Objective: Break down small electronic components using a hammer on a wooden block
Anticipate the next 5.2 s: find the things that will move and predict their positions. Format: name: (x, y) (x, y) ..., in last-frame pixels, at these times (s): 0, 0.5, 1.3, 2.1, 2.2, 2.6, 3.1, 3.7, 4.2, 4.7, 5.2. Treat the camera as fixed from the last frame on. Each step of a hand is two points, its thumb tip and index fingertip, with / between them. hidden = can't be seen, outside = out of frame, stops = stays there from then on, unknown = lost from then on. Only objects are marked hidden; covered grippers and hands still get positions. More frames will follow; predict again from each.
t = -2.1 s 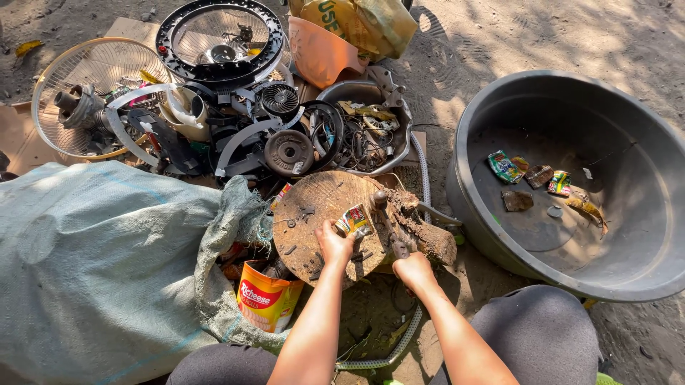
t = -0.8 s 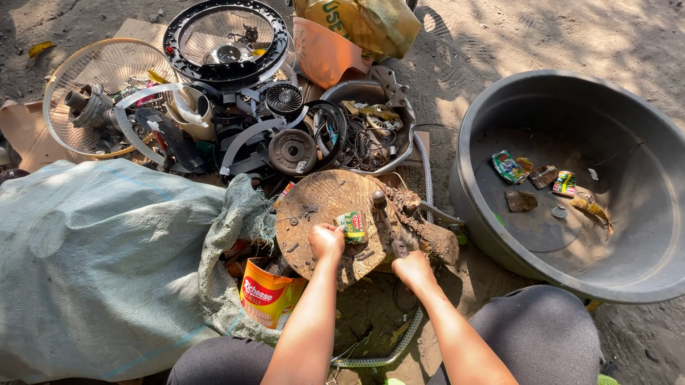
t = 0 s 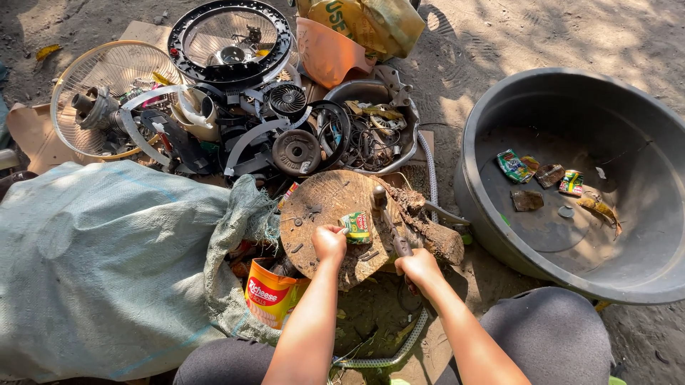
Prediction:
ball-peen hammer: (399, 242) (387, 258) (392, 250) (399, 243) (399, 242) (388, 253) (393, 254) (385, 270) (385, 259) (381, 259) (375, 256)
right hand: (401, 271)/(402, 271) (389, 288)/(390, 287) (391, 277)/(392, 271) (401, 271)/(397, 270) (403, 269)/(398, 268) (390, 280)/(390, 278) (388, 283)/(388, 282) (384, 294)/(386, 297) (385, 285)/(384, 285) (381, 286)/(382, 285) (376, 281)/(375, 281)

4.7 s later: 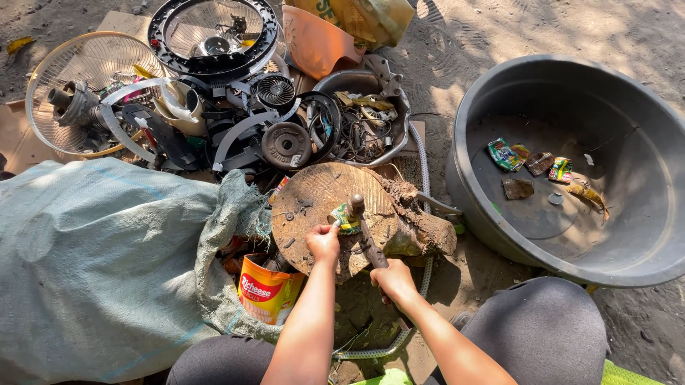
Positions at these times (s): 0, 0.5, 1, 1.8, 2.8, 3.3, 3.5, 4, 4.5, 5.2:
ball-peen hammer: (376, 256) (369, 253) (380, 248) (377, 255) (379, 252) (374, 257) (388, 247) (396, 245) stops
left hand: (336, 226)/(333, 227) (337, 225)/(334, 228) (336, 225)/(334, 227) (335, 226)/(332, 228) (334, 226)/(331, 229) (332, 226)/(329, 229) (333, 227)/(329, 229) (338, 226)/(330, 219) (349, 220)/(334, 209) (335, 226)/(323, 231)
right hand: (375, 283)/(377, 282) (370, 278)/(370, 278) (376, 275)/(376, 273) (380, 283)/(379, 280) (379, 276)/(379, 275) (378, 284)/(378, 280) (385, 274)/(387, 270) (400, 275)/(397, 276) stops

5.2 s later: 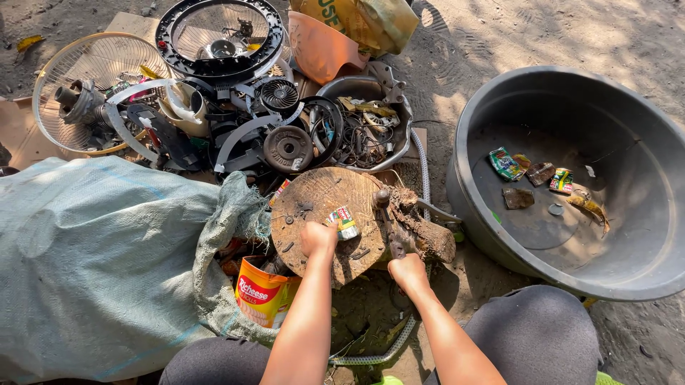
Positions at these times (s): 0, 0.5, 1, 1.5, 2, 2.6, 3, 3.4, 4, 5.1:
small crushed green printed can: (344, 224) (346, 224) (348, 220) (347, 220) (344, 220) (345, 225) (348, 225) (346, 226) (347, 225) (308, 218)
ball-peen hammer: (395, 244) (393, 244) (374, 246) (377, 248) (376, 264) (377, 266) (387, 250) (376, 259) (394, 246) (354, 234)
left hand: (336, 225)/(325, 230) (333, 230)/(332, 230) (336, 226)/(336, 228) (334, 223)/(331, 225) (337, 227)/(334, 231) (338, 227)/(334, 232) (339, 226)/(334, 231) (339, 227)/(335, 231) (339, 227)/(325, 219) (313, 224)/(287, 224)
right hand: (396, 273)/(394, 274) (394, 271)/(392, 272) (373, 271)/(373, 270) (374, 275)/(373, 272) (377, 290)/(380, 294) (383, 290)/(381, 288) (384, 277)/(383, 275) (379, 286)/(378, 283) (395, 277)/(393, 278) (358, 261)/(355, 236)

